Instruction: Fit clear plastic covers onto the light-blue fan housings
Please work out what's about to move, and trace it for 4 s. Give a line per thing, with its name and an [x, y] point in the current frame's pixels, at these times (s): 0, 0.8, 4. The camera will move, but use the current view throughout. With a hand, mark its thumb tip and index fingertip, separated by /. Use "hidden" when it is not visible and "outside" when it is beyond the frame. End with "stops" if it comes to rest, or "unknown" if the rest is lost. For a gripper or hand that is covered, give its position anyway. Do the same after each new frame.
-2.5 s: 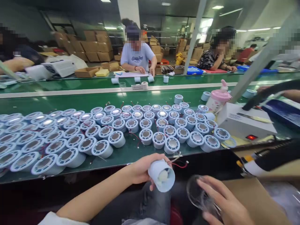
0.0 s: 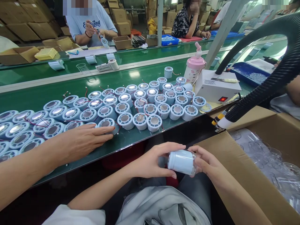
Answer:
light-blue fan housing: [181, 162] [182, 159] [162, 74]
clear plastic cover: [187, 163] [188, 161] [162, 75]
left hand: [178, 182]/[186, 148] [179, 178]/[184, 141] [152, 140]/[156, 148]
right hand: [192, 157]/[187, 153] [190, 148]/[179, 162] [178, 167]/[169, 153]

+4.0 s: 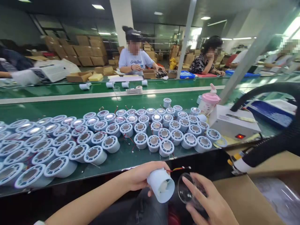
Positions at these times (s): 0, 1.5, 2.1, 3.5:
light-blue fan housing: [161, 184] [197, 199] [196, 201] [199, 201]
clear plastic cover: [191, 191] [203, 203] stops
left hand: [166, 164]/[169, 173] outside/[204, 181] outside/[203, 184] [195, 223]/[204, 182]
right hand: [190, 204]/[182, 183] [212, 214]/[206, 191] [212, 197]/[204, 193] [208, 219]/[205, 187]

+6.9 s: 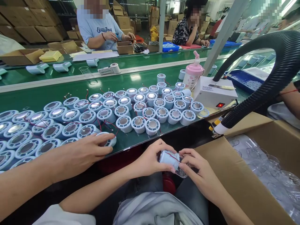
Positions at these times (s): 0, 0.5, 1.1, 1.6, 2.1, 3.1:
light-blue fan housing: [169, 161] [177, 163] [179, 168] [179, 170] [180, 171] [178, 168]
clear plastic cover: [181, 167] [182, 166] [184, 170] [185, 171] [186, 173] [182, 170]
left hand: [177, 174]/[177, 155] [177, 180]/[181, 152] [178, 190]/[185, 153] [177, 192]/[185, 155] [177, 192]/[185, 156] [177, 184]/[181, 154]
right hand: [180, 164]/[180, 173] [188, 166]/[187, 167] [189, 181]/[187, 162] [191, 173]/[186, 160] [191, 159]/[185, 165] [188, 178]/[183, 165]

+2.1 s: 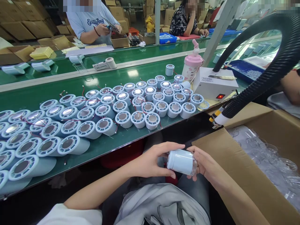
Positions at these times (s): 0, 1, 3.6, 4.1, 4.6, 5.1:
light-blue fan housing: [181, 162] [179, 160] [159, 63] stops
clear plastic cover: [187, 164] [183, 161] [159, 65] stops
light-blue fan housing: hidden hidden [138, 150] [171, 152] [178, 158] [181, 159]
clear plastic cover: hidden hidden hidden [184, 152] [185, 162] [186, 161]
left hand: [178, 182]/[186, 147] [178, 174]/[181, 146] [138, 133]/[146, 139] [179, 155]/[178, 149] [180, 178]/[187, 150] [181, 178]/[185, 146]
right hand: [192, 150]/[185, 156] [188, 168]/[184, 156] unknown

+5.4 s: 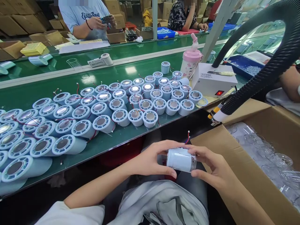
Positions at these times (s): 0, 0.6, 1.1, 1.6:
right hand: [191, 171]/[188, 153] [193, 157]/[187, 152] [190, 147]/[184, 160] [187, 147]/[183, 175]

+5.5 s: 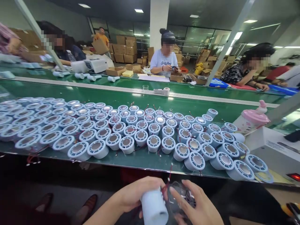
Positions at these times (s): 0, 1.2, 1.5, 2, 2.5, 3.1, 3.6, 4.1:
light-blue fan housing: [154, 207] [186, 213] [197, 211] [226, 223] [226, 222] [225, 223] [223, 224] [229, 224]
clear plastic cover: hidden [194, 220] [204, 217] outside outside outside outside outside
left hand: [161, 179]/[164, 193] outside/[193, 200] outside/[202, 193] outside/[243, 204] outside/[245, 203] outside/[250, 208] outside/[251, 218] outside/[241, 201]

